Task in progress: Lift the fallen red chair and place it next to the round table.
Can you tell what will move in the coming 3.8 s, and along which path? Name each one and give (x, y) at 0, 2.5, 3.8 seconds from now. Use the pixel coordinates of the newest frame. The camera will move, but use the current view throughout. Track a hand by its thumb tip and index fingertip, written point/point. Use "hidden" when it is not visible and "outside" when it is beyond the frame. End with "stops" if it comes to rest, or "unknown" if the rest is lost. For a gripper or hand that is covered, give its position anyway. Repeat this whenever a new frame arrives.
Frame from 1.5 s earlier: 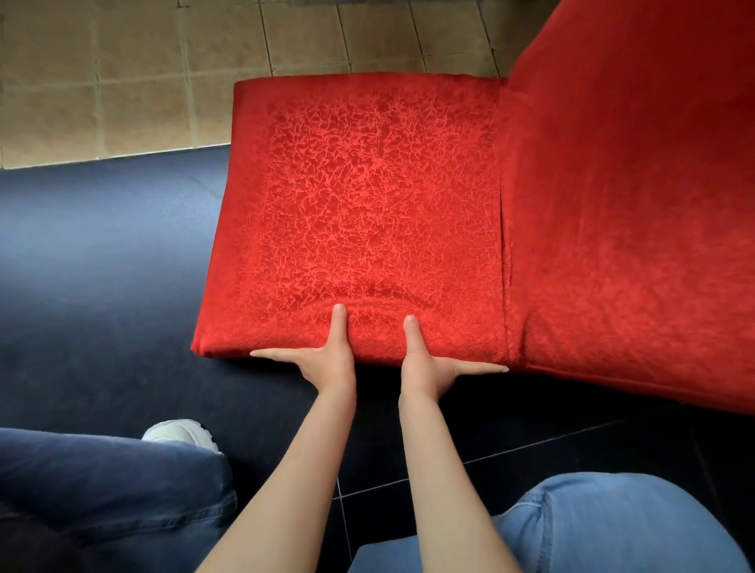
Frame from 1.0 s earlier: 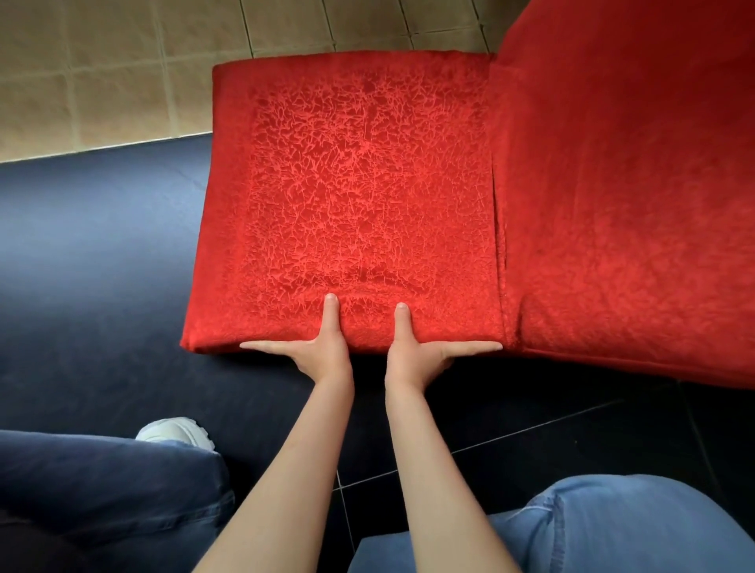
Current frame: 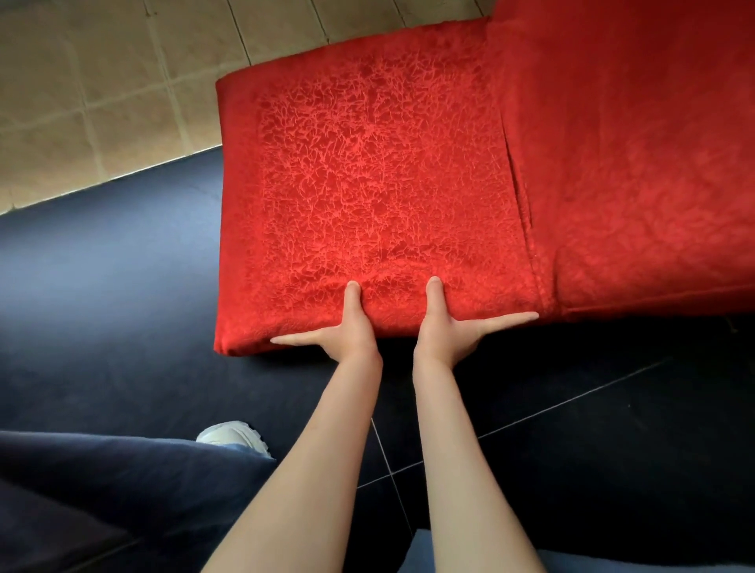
red fabric-covered chair: (501, 171) outside outside
left hand: (355, 281)/(279, 342) outside outside
right hand: (429, 278)/(531, 315) outside outside/(67, 38)

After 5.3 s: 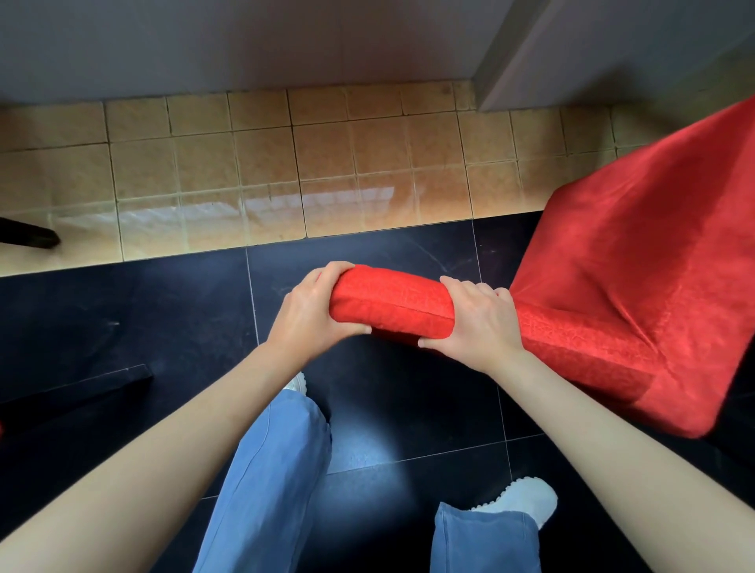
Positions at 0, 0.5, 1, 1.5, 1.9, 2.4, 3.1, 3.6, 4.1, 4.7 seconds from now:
red fabric-covered chair: (566, 313) (599, 311) (676, 308) (747, 319) outside outside outside hidden hidden hidden
left hand: (375, 330)/(355, 265) (397, 321)/(375, 259) (418, 357)/(401, 244) (458, 358)/(453, 274) (599, 343)/(617, 208) (582, 341)/(671, 248) unknown
right hand: (414, 339)/(444, 275) (444, 332)/(471, 281) (489, 351)/(525, 309) (538, 363)/(583, 319) (647, 356)/(731, 317) outside outside outside unknown

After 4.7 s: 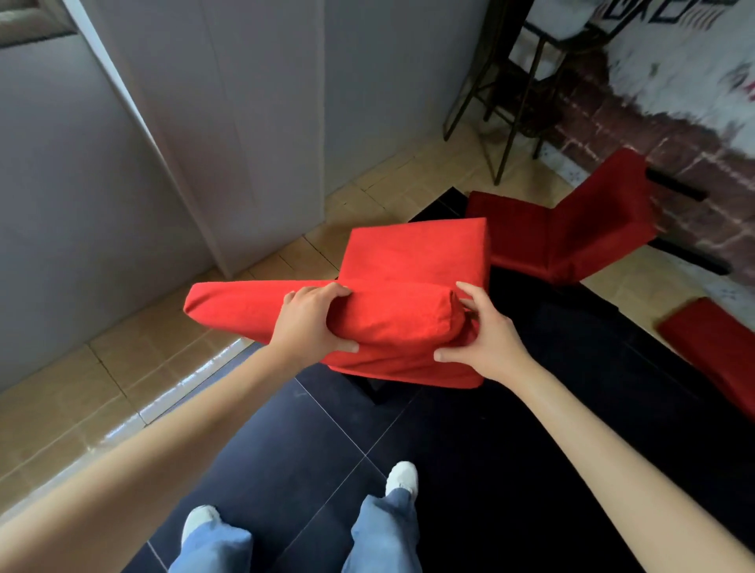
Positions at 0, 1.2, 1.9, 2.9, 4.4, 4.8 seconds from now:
red fabric-covered chair: (395, 305) (427, 306) (437, 313) (363, 315) (284, 323) (284, 323)
left hand: (358, 352)/(349, 288) (388, 353)/(393, 298) (395, 362)/(399, 304) (312, 388)/(305, 337) (381, 300)/(372, 252) (484, 276)/(463, 236)
right hand: (430, 358)/(455, 280) (484, 387)/(509, 330) (492, 399)/(524, 344) (413, 414)/(444, 359) (452, 405)/(498, 330) (569, 333)/(590, 298)

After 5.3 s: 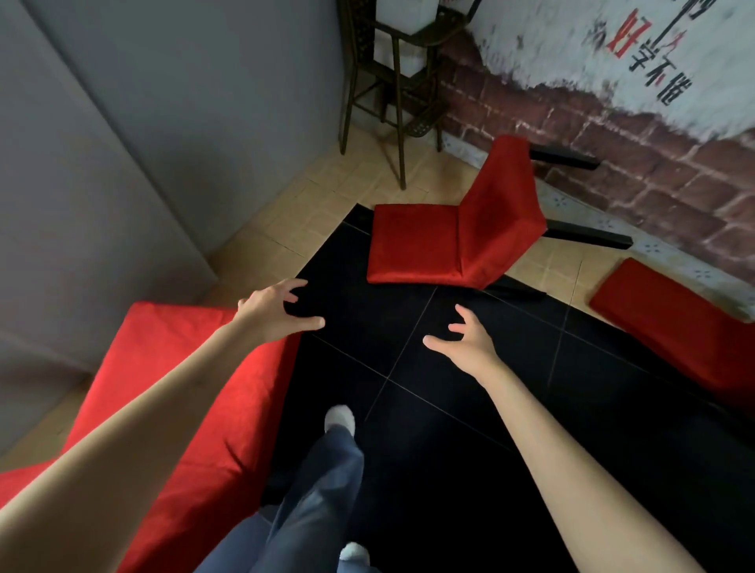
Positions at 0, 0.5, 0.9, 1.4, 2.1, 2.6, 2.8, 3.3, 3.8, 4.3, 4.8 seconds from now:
red fabric-covered chair: (470, 230) (470, 230) (470, 230) (470, 230) (470, 230) (470, 230) (470, 230) (453, 247) stops
left hand: (325, 317)/(306, 277) (363, 212)/(347, 188) (401, 196)/(376, 178) (413, 212)/(391, 199) (403, 257)/(385, 250) (408, 270)/(382, 273) (408, 267)/(382, 276) stops
right hand: (423, 338)/(454, 304) (422, 237)/(450, 228) (437, 203)/(461, 201) (434, 219)/(452, 218) (421, 257)/(445, 259) (429, 270)/(457, 277) stops

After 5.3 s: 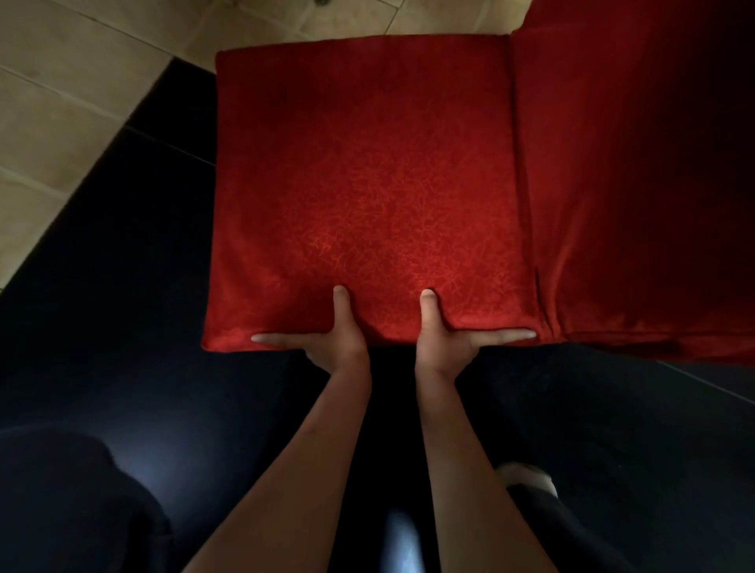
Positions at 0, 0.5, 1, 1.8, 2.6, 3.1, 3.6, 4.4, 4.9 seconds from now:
red fabric-covered chair: (519, 189) (520, 184) (523, 185) (521, 187) (512, 244) (441, 292) (409, 354) (415, 233) (387, 120)
left hand: (339, 284)/(257, 339) (332, 287)/(257, 340) (331, 287)/(254, 338) (287, 306)/(173, 372) (154, 518)/outside outside unknown
right hand: (425, 289)/(532, 336) (427, 288)/(528, 330) (431, 287)/(530, 327) (417, 291)/(562, 328) (387, 440)/(716, 488) unknown

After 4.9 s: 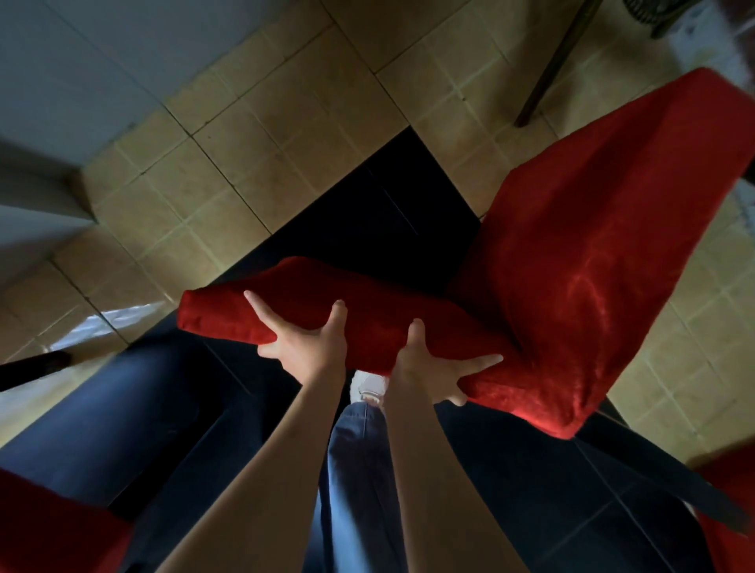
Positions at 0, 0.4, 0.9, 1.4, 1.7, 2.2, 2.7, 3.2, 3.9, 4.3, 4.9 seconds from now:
red fabric-covered chair: (507, 317) (500, 314) (489, 311) (465, 303) (456, 301) (456, 310) (460, 307) (451, 297) (547, 284) outside hidden

